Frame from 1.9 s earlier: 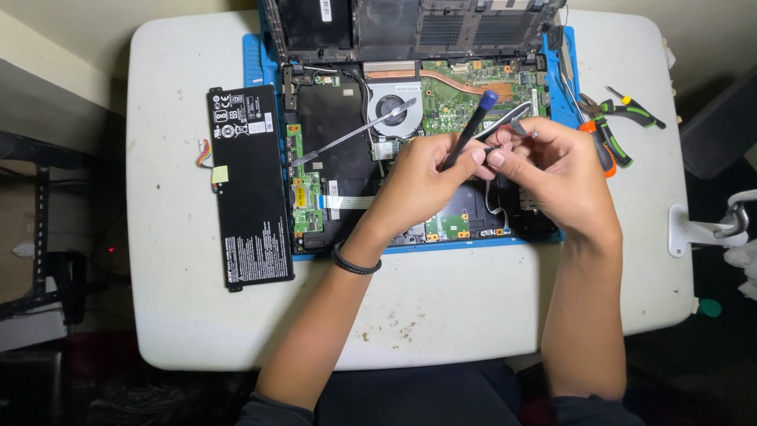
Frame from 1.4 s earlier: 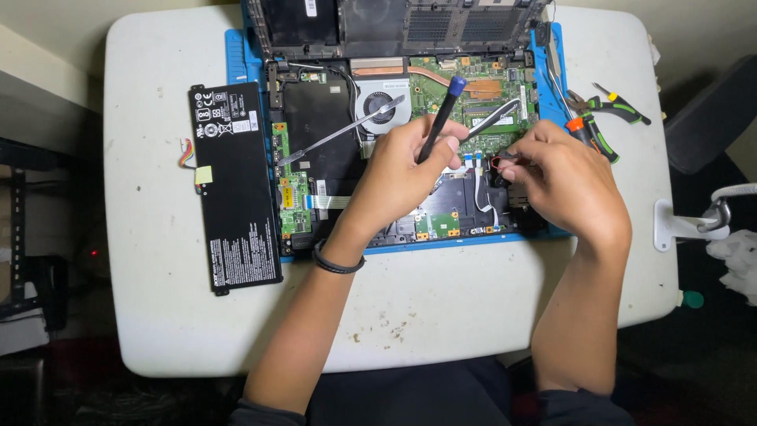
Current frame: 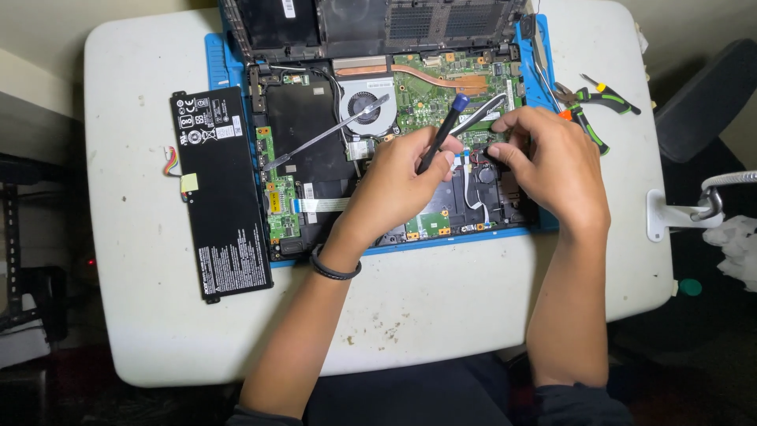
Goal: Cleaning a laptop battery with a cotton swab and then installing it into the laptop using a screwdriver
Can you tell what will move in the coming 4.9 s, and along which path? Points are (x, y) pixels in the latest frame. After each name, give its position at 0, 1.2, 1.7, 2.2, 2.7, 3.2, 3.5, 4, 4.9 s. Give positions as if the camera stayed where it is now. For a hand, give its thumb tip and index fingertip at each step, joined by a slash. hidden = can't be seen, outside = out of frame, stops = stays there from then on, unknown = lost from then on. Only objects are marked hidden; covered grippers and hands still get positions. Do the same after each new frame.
black precision screwdriver with blue cap: (441, 136) (479, 150) (480, 150) (481, 146) (479, 148) (475, 149) (477, 143) (490, 142) (492, 137)
black coin cell battery with wires: (498, 154) (494, 169) hidden hidden hidden (488, 171) (495, 174) hidden hidden
left hand: (446, 155)/(457, 151) (472, 169)/(468, 160) (474, 164)/(467, 161) (473, 163)/(466, 162) (470, 164)/(460, 168) (469, 163)/(467, 166) (467, 158)/(464, 158) (477, 161)/(472, 157) (479, 163)/(472, 165)
right hand: (493, 149)/(500, 133) (493, 162)/(500, 168) (496, 169)/(499, 171) (496, 169)/(498, 174) (490, 184)/(496, 170) (495, 179)/(497, 168) (504, 184)/(500, 173) (504, 157)/(509, 153) (496, 156)/(496, 147)

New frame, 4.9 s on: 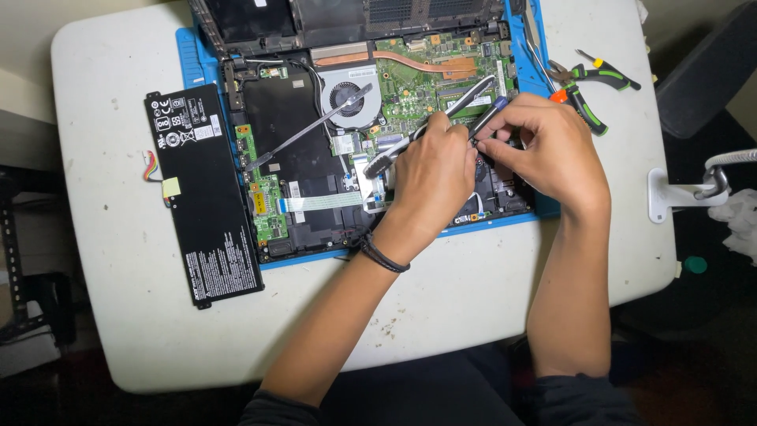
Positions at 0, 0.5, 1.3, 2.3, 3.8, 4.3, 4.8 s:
right hand: (485, 143)/(485, 133) (487, 144)/(490, 138) (485, 145)/(499, 147) (485, 141)/(499, 147) (485, 181)/(489, 147) (482, 179)/(490, 154) (483, 155)/(488, 149)

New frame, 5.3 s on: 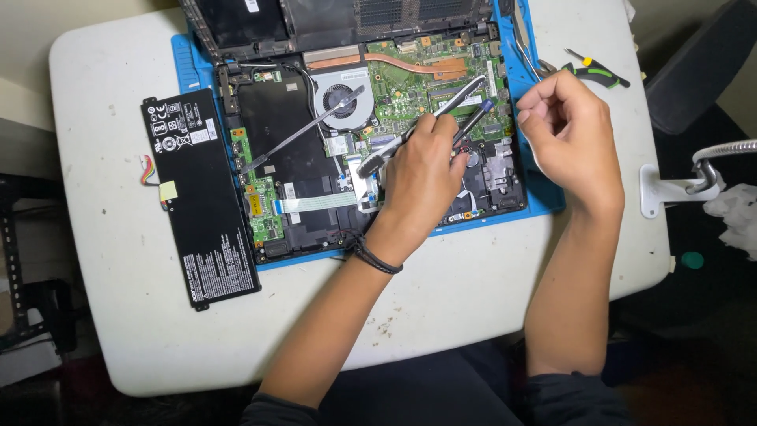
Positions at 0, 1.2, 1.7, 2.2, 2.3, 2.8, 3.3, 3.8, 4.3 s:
black precision screwdriver with blue cap: (466, 128) (472, 131) (470, 129) (420, 149) (411, 142) (415, 150) (452, 136) (551, 116) hidden
left hand: (466, 158)/(448, 144) (476, 155)/(456, 140) (455, 147)/(444, 144) (381, 140)/(386, 165) (364, 139)/(375, 157) (374, 140)/(384, 158) (396, 142)/(398, 129) (395, 143)/(398, 120) (397, 153)/(394, 166)
right hand: (528, 113)/(525, 111) (529, 108)/(520, 100) (487, 111)/(488, 107) (450, 133)/(430, 138) (464, 122)/(444, 128) (440, 140)/(428, 142) (461, 135)/(453, 127) (570, 133)/(557, 136) (547, 137)/(544, 145)

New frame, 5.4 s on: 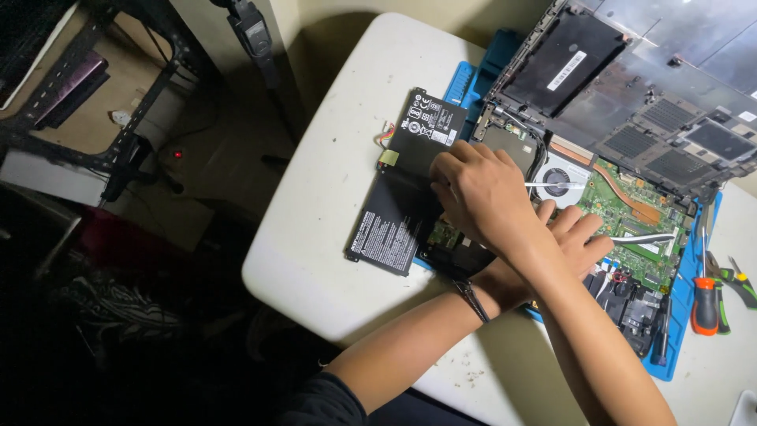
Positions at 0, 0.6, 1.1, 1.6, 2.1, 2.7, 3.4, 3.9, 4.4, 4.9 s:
black Acer laptop battery: (405, 183) (402, 189) (405, 182) (408, 186) (437, 174) (710, 218) (611, 182) (600, 182) (607, 194) (602, 215)
white and black toothbrush: (625, 240) (625, 240) (625, 240) (625, 240) (625, 240) (625, 240) (598, 239) outside (631, 231) (624, 181)
left hand: (590, 259)/(588, 253) (530, 202)/(533, 207) (519, 181)/(510, 177) (452, 199)/(437, 189) (574, 199)/(545, 175) (693, 263)/(691, 166) (605, 197)/(617, 174) (567, 161)/(609, 126) (558, 176)/(619, 144) (644, 258)/(636, 169)
right hand: (438, 188)/(443, 180) (418, 178)/(420, 174) (402, 152)/(403, 147) (402, 133)/(406, 135) (446, 136)/(440, 135) outside (692, 248)/(701, 231) outside (650, 240)/(641, 231) (665, 214)/(659, 200)

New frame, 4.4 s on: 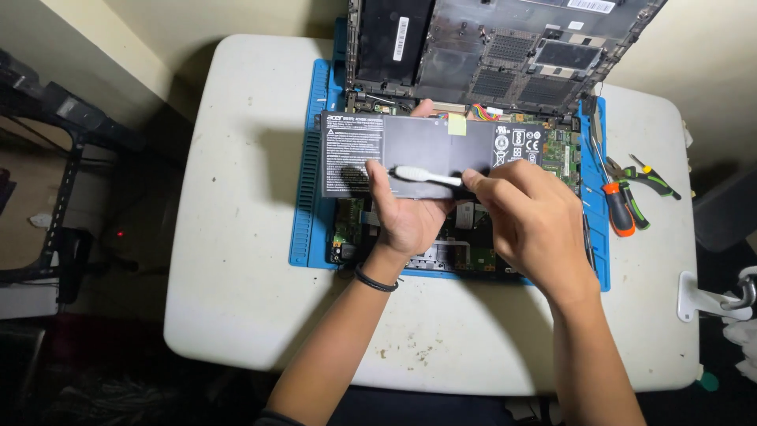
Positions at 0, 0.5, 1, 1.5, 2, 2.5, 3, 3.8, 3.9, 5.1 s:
black Acer laptop battery: (431, 156) (442, 176) (443, 178) (445, 171) (448, 170) (445, 165) (447, 163) (440, 165) (440, 172) (432, 164)
white and black toothbrush: (471, 182) (438, 140) (431, 137) (442, 134) (449, 114) (444, 137) (463, 141) (463, 198) (513, 155) (587, 172)
left hand: (368, 158)/(427, 104) (489, 204)/(454, 122) (480, 197)/(491, 178) (484, 203)/(475, 145) (479, 208)/(473, 144) (477, 195)/(448, 104) (470, 186)/(450, 104) (324, 191)/(443, 109) (335, 177)/(441, 108) (375, 136)/(425, 100)
right hand: (484, 186)/(472, 182) (480, 159)/(461, 150) (461, 140)/(441, 131) (463, 139)/(456, 135) (474, 113)/(466, 121) (469, 151)/(456, 143) (481, 151)/(468, 142) (482, 201)/(470, 202) (537, 163)/(523, 157) (599, 181)/(590, 170)

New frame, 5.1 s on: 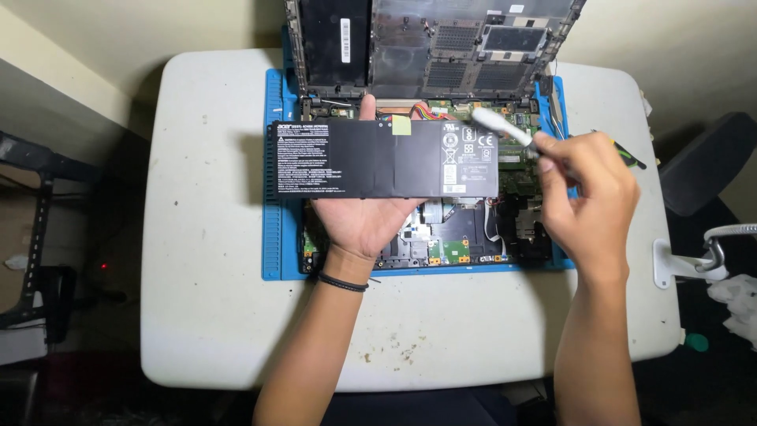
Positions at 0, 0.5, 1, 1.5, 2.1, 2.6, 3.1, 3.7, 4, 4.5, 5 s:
black Acer laptop battery: (383, 159) (372, 153) (366, 158) (374, 161) (389, 160) (370, 167) (357, 158) (362, 160) (351, 160) (361, 164) (428, 173)
white and black toothbrush: (539, 148) (532, 159) (464, 183) (466, 185) (361, 196) (404, 142) (518, 158) (538, 147) (541, 138) (505, 142) (511, 148)
left hand: (320, 137)/(368, 95) (315, 133)/(346, 97) (312, 138)/(341, 114) (317, 143)/(356, 112) (365, 158)/(390, 128) (318, 150)/(365, 110) (295, 141)/(344, 91) (301, 137)/(350, 93) (300, 136)/(338, 92) (320, 138)/(351, 97) (315, 122)/(390, 112)
right hand: (548, 157)/(538, 147) (543, 168)/(531, 168) (478, 179)/(474, 191) (487, 187)/(473, 190) (404, 193)/(362, 185) (432, 145)/(416, 140) (532, 165)/(521, 167) (550, 153)/(539, 140) (550, 149)/(541, 136) (516, 141)/(505, 138) (529, 170)/(524, 154)

